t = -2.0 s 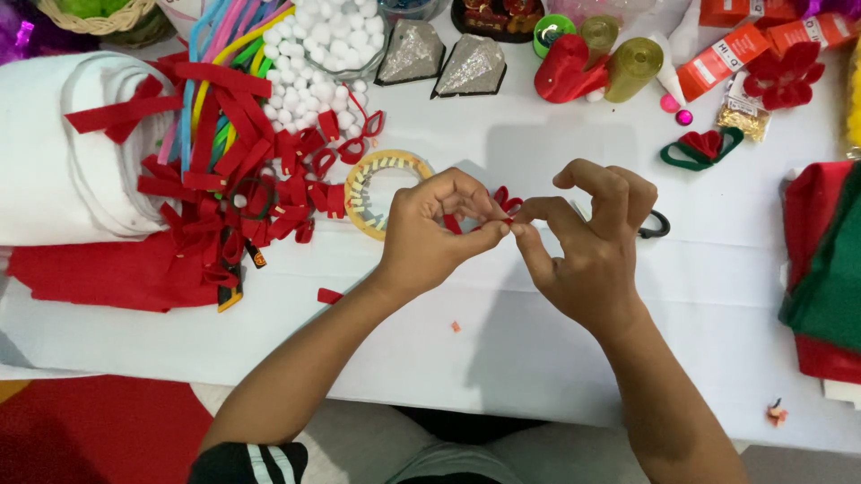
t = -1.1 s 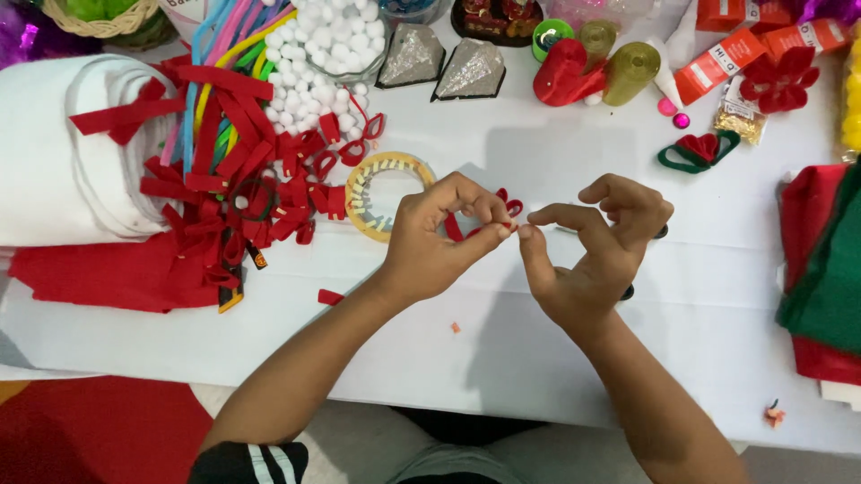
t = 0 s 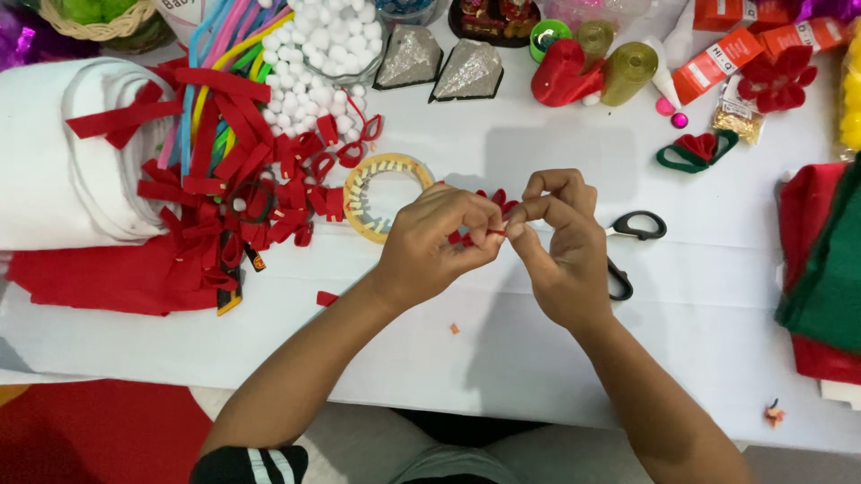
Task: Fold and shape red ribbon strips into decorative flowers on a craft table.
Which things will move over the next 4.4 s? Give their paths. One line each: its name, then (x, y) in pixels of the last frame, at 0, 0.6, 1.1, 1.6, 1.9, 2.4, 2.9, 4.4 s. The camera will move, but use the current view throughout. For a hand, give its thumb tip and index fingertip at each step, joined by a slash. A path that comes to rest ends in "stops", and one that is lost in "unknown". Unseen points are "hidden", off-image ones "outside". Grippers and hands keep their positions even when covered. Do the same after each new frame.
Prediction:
small red ribbon petal loop: (490, 234) (500, 238) (504, 251) (500, 238) (493, 227) (497, 212) (499, 216) (507, 219)
left hand: (502, 223)/(481, 241) (504, 230)/(491, 243) (504, 247)/(494, 258) (506, 233)/(489, 241) (504, 223)/(477, 234) (500, 218)/(494, 199) (502, 225)/(506, 205) (486, 213)/(496, 206)
right hand: (510, 224)/(509, 234) (514, 235)/(510, 243) (507, 247)/(512, 255) (527, 240)/(531, 230) (504, 226)/(511, 224) (523, 205)/(522, 208) (501, 212)/(511, 200) (499, 221)/(512, 213)

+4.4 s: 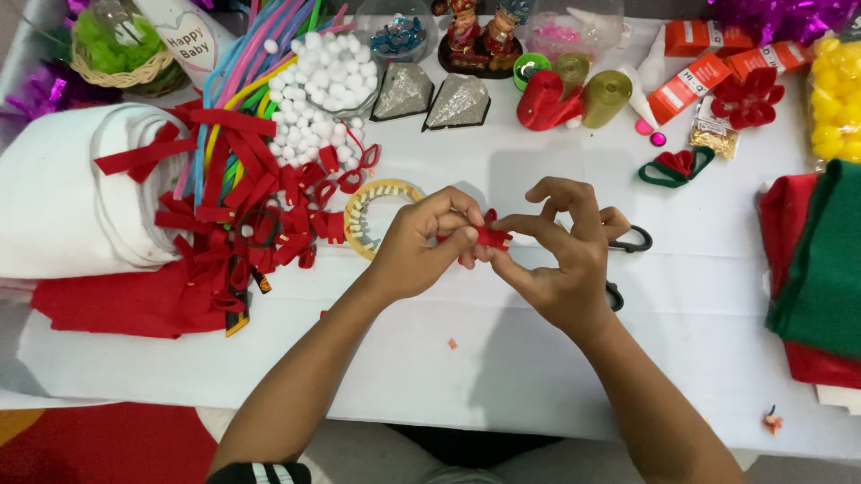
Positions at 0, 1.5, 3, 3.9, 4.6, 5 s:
small red ribbon petal loop: (492, 238) (496, 244) (495, 253) (486, 247) (480, 260) (511, 260)
left hand: (473, 233)/(482, 226) (481, 240)/(486, 226) (484, 241)/(506, 224) (481, 231)/(485, 211) (478, 233)/(492, 219) (466, 220)/(473, 206)
right hand: (485, 240)/(495, 232) (499, 238)/(492, 238) (468, 252)/(500, 255) (496, 255)/(487, 252) (484, 249)/(479, 252) (515, 256)/(510, 258)

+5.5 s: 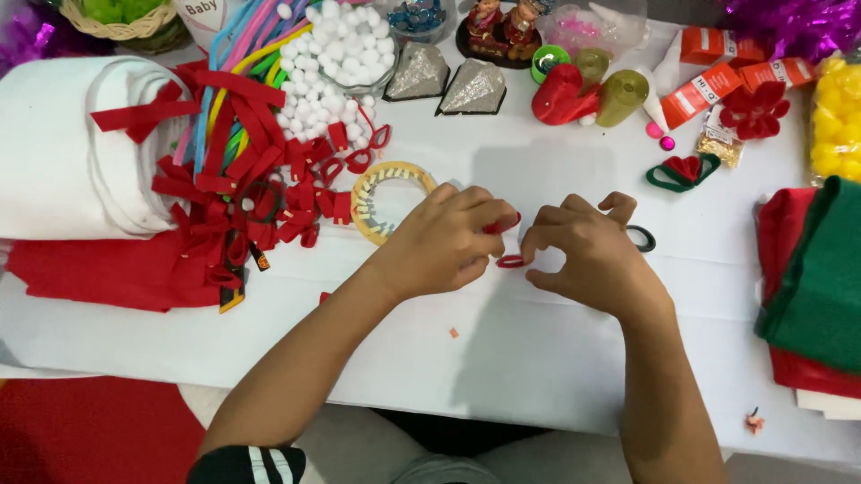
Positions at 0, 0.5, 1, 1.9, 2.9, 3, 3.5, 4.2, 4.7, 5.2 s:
left hand: (487, 248)/(489, 253) (493, 252)/(493, 255) (475, 254)/(466, 234) (476, 234)/(470, 223) (480, 215)/(479, 215) (478, 222)/(479, 216) (475, 208)/(475, 208) (476, 253)/(463, 238) (479, 249)/(469, 237) (481, 245)/(469, 235)
right hand: (533, 274)/(531, 262) (525, 268)/(525, 268) (521, 254)/(525, 259) (527, 231)/(528, 232) (527, 229)/(523, 227) (526, 229)/(522, 225) (538, 219)/(525, 210) (507, 259)/(530, 254) stops

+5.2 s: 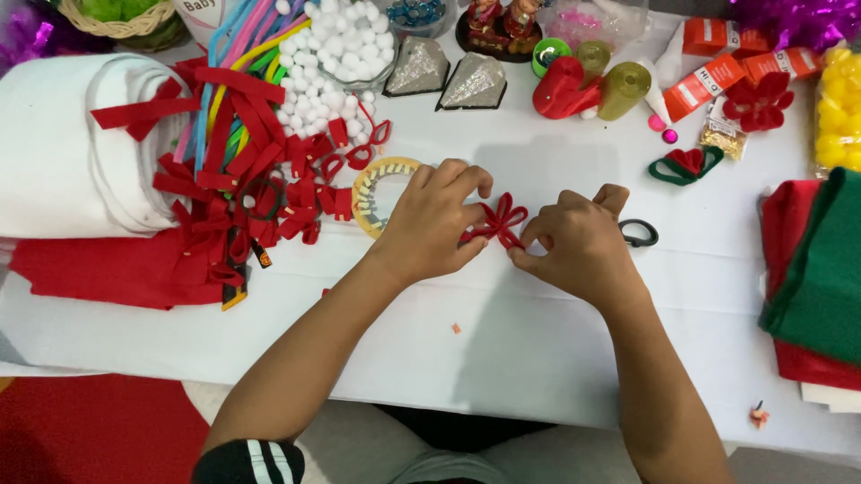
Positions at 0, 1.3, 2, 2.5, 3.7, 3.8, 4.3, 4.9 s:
left hand: (482, 238)/(470, 228) (475, 215)/(479, 216) (472, 214)/(477, 214) (472, 213)/(476, 212) (471, 214)/(473, 214) (471, 214)/(473, 214) (476, 221)/(475, 222) (462, 197)/(460, 199)
right hand: (511, 253)/(532, 252) (512, 230)/(503, 223) (523, 222)/(515, 225) (519, 225)/(513, 223) (504, 229)/(502, 225) (502, 228)/(503, 226) (502, 220)/(504, 233) (515, 214)/(515, 230)

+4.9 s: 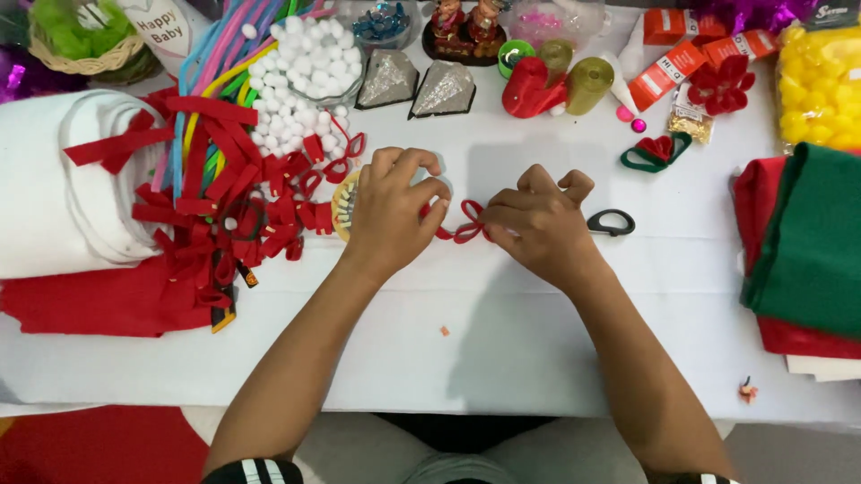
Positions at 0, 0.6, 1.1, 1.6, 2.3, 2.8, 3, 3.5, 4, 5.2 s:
small red ribbon petal loop: (487, 233) (496, 172) (443, 154) (446, 153) (447, 154) stops
red looped ribbon flower: (478, 223) (487, 163) (431, 146) (434, 142) stops
left hand: (440, 201)/(438, 203) (435, 200)/(431, 198) (437, 205)/(428, 209) (423, 190)/(418, 170) (426, 190)/(420, 165) (428, 191)/(425, 158) (425, 190)/(415, 146) (425, 190)/(415, 133) (421, 190)/(409, 133) (423, 199)/(420, 141)
right hand: (492, 213)/(494, 229) (496, 164)/(492, 160) (433, 145)/(437, 143) (451, 141)/(443, 135) (454, 160)/(455, 153) (463, 159)/(460, 148) (476, 154)/(463, 119) (475, 160)/(457, 123) (490, 143)/(465, 100) (472, 199)/(479, 160)

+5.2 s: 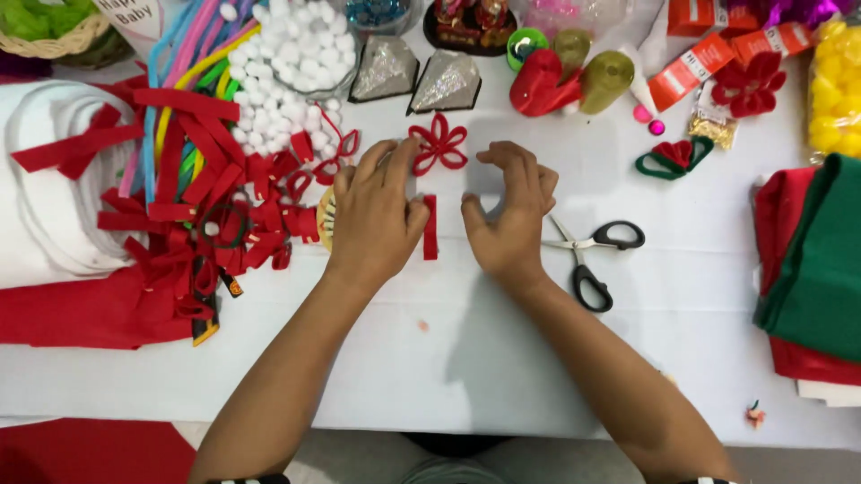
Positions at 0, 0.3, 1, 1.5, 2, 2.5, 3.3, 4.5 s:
flat red ribbon strip: (430, 227) (430, 227) (430, 227) (436, 226) (444, 222) (450, 222) (466, 228) (465, 247)
left hand: (418, 204)/(415, 141) (408, 198)/(414, 141) (404, 197)/(411, 144) (403, 195)/(412, 143) (406, 196)/(415, 144) (418, 241)/(428, 226) (422, 221)/(448, 206) (432, 175)/(418, 148)
right hand: (471, 204)/(479, 164) (478, 200)/(478, 171) (439, 221)/(434, 187) (443, 223)/(439, 208) (453, 218)/(446, 207) (452, 212)/(451, 202) (494, 204)/(497, 195) (467, 169)/(466, 152)

